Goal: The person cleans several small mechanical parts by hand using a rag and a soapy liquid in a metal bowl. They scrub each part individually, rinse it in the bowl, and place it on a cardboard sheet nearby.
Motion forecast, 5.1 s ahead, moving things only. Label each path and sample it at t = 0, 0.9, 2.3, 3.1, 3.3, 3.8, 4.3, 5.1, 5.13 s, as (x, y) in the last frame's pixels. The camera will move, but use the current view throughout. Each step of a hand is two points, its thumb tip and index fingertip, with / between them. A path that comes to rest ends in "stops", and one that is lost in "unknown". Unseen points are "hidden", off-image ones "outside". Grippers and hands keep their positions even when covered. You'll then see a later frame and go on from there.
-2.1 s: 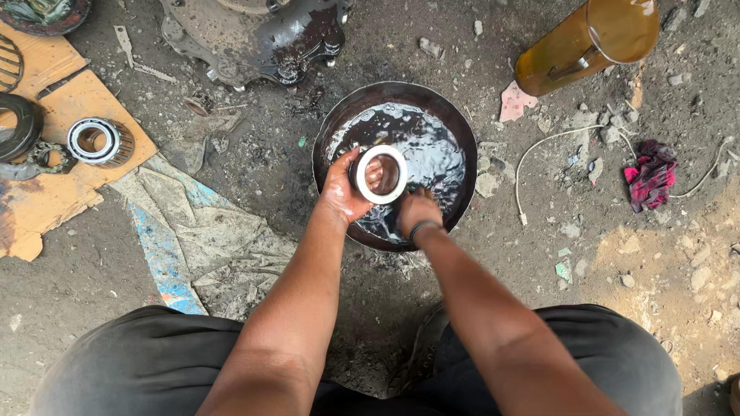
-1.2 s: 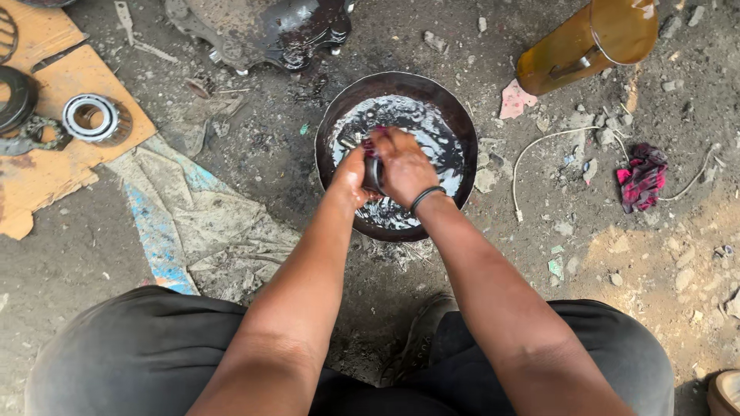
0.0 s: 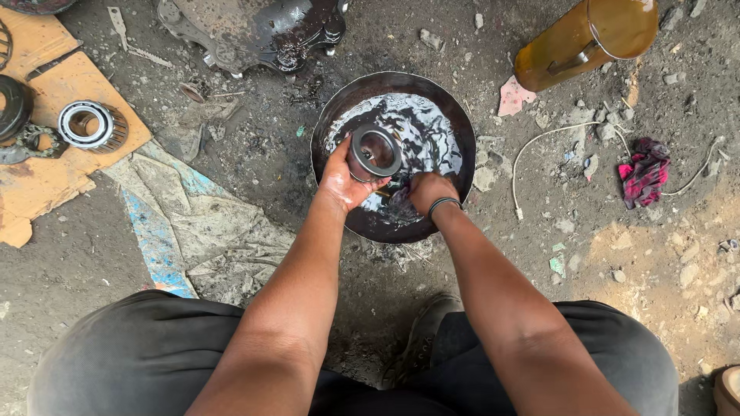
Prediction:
steel bearing race ring: (375, 154) (389, 168) (405, 190) (379, 180) (376, 166) (392, 147) (402, 138) (411, 135) (415, 136)
wet maroon rag: (401, 201) (400, 127) (415, 188) (412, 180) (411, 178) (402, 126) (426, 130) (464, 117) (468, 114)
left hand: (348, 134)/(372, 138) (379, 133)/(391, 148) (420, 185)/(393, 190) (375, 158)/(366, 170) (364, 137)/(365, 152) (384, 113)/(387, 145) (389, 102)/(391, 118) (405, 136)/(400, 111) (410, 136)/(403, 111)
right hand: (410, 198)/(410, 190) (398, 133)/(403, 131) (413, 161)/(406, 166) (416, 198)/(419, 173) (416, 173)/(412, 166) (399, 127)/(397, 124) (433, 113)/(421, 118) (453, 101)/(446, 103) (455, 103)/(447, 100)

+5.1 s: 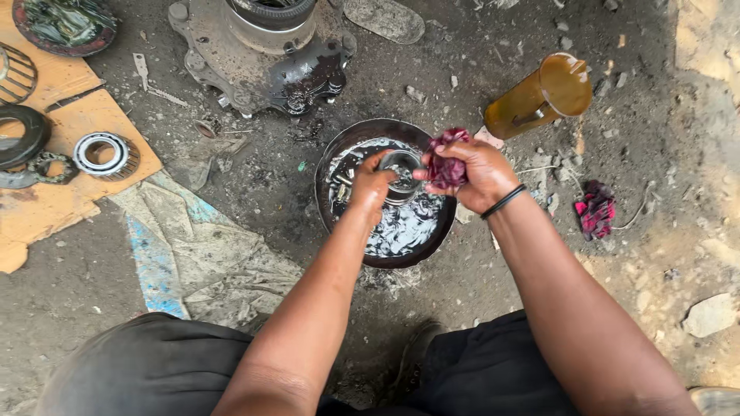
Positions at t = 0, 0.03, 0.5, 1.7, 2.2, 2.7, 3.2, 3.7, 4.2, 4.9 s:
steel bearing race ring: (400, 176) (403, 176) (411, 189) (384, 200) (369, 199) (366, 197) (394, 195) (403, 189) (410, 195) (402, 165)
wet maroon rag: (447, 159) (451, 157) (450, 152) (427, 174) (387, 226) (383, 231) (425, 177) (421, 165) (434, 162) (435, 186)
left hand: (394, 176)/(390, 155) (399, 176)/(393, 155) (411, 165)/(407, 161) (388, 186)/(383, 185) (367, 181)/(363, 185) (362, 176)/(364, 179) (385, 172)/(395, 176) (396, 157)/(411, 163) (414, 168)/(418, 180) (388, 131)/(395, 143)
right hand: (438, 146)/(432, 147) (440, 147)/(433, 145) (441, 129)/(439, 140) (420, 173)/(430, 163) (400, 232)/(393, 214) (391, 232)/(386, 213) (409, 176)/(412, 158) (404, 138)/(405, 146) (428, 117)/(426, 149) (410, 173)/(415, 169)

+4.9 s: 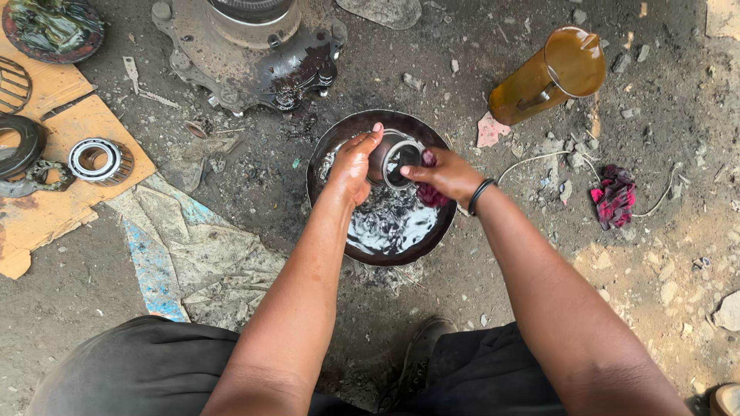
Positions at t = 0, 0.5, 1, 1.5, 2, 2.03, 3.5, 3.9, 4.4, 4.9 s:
steel bearing race ring: (395, 159) (393, 157) (399, 169) (399, 168) (406, 163) (403, 161) (6, 263) outside outside hidden
wet maroon rag: (431, 180) (438, 153) (414, 150) (410, 185) (410, 182) (403, 188) (403, 209) (402, 206) (402, 201) (415, 179)
left hand: (379, 126)/(388, 138) (382, 125)/(380, 146) (395, 139)/(390, 153) (399, 140)/(391, 161) (398, 132)/(386, 159) (395, 131)/(384, 157) (28, 256)/(2, 256) outside outside (342, 119)/(344, 108)
right hand: (404, 167)/(411, 163) (424, 155)/(428, 137) (416, 165)/(420, 155) (410, 170)/(417, 172) (409, 163)/(409, 173) (407, 164)/(405, 177) (392, 218)/(405, 211) (388, 215)/(401, 203) (386, 212)/(404, 203) (412, 188)/(423, 181)

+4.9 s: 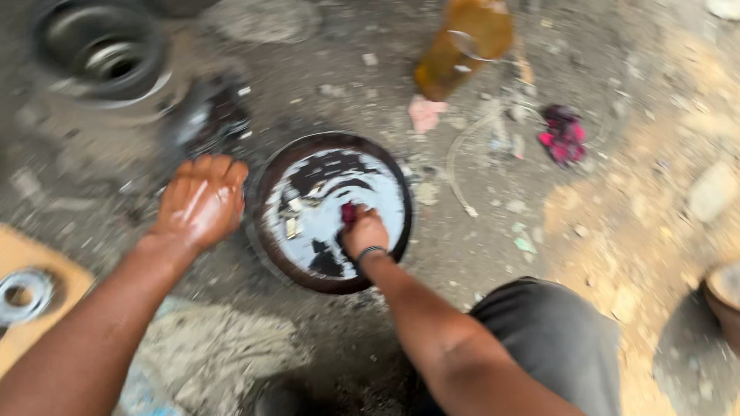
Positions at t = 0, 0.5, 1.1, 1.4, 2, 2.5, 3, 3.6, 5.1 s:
wet maroon rag: (349, 215) (309, 212) (288, 199) (271, 198) (307, 193) (331, 186) (339, 189) (339, 189) (327, 214)
handful of small steel rollers: (294, 216) (294, 216) (294, 216) (294, 216) (294, 216) (294, 216) (294, 216) (284, 227) (267, 249)
left hand: (234, 197)/(232, 185) (301, 252)/(300, 232) (268, 245)/(244, 234) (204, 246)/(177, 238) (246, 247)/(239, 235) (256, 245)/(234, 226) (278, 244)/(261, 246) (278, 229)/(285, 236) (260, 232)/(273, 244)
right hand: (347, 226)/(357, 215) (294, 232)/(307, 218) (295, 206)/(285, 198) (282, 199)/(274, 189) (307, 191)/(306, 179) (281, 196)/(284, 176) (293, 209)/(303, 197) (289, 229)/(302, 223) (325, 221)/(321, 207)

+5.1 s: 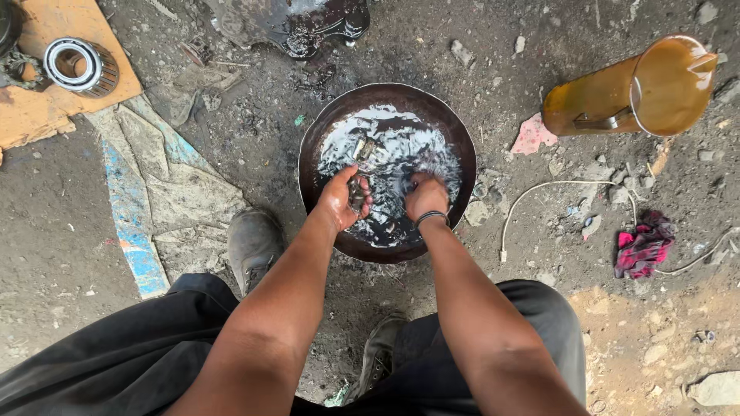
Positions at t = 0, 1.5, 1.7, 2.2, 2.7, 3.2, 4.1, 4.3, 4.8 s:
wet maroon rag: (416, 183) (389, 169) (400, 177) (415, 185) (385, 190) (418, 158) (428, 172) (402, 191) (382, 164)
handful of small steel rollers: (356, 193) (378, 181) (389, 186) (372, 194) (366, 185) (369, 187) (376, 190) (377, 190) (371, 188)
left hand: (354, 166)/(359, 186) (374, 166)/(382, 161) (384, 167)/(393, 170) (375, 175)/(375, 185) (363, 169)/(365, 167) (411, 170)/(417, 163) (383, 170)/(384, 174) (379, 169)/(382, 176) (369, 159)/(373, 169)
right hand: (414, 191)/(417, 174) (390, 171)/(384, 159) (403, 172)/(399, 168) (410, 206)/(412, 180) (383, 177)/(384, 173) (422, 153)/(417, 145) (421, 175)/(433, 172) (401, 204)/(406, 192) (380, 177)/(388, 171)

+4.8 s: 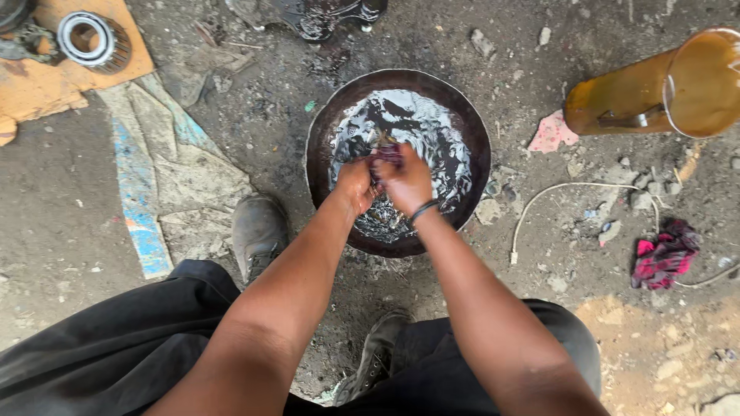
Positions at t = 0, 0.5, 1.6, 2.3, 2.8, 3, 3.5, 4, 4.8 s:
wet maroon rag: (387, 156) (436, 163) (405, 146) (398, 137) (423, 138) (405, 185) (392, 185) (443, 157) (414, 194)
handful of small steel rollers: (375, 179) (399, 179) hidden hidden (372, 158) (369, 159) (363, 164) (365, 166) (368, 171)
left hand: (375, 151)/(379, 161) (403, 161)/(405, 167) (402, 157)/(409, 161) (380, 124)/(402, 136) (378, 144)/(376, 149) (378, 140)/(377, 148) (366, 127)/(383, 148) (428, 151)/(432, 174) (374, 151)/(381, 166)
right hand: (383, 168)/(393, 163) (427, 168)/(440, 163) (413, 147)/(410, 148) (423, 111)/(419, 117) (410, 164)/(425, 144) (397, 197)/(407, 178) (388, 181)/(394, 173) (434, 150)/(440, 154) (401, 213)/(417, 186)

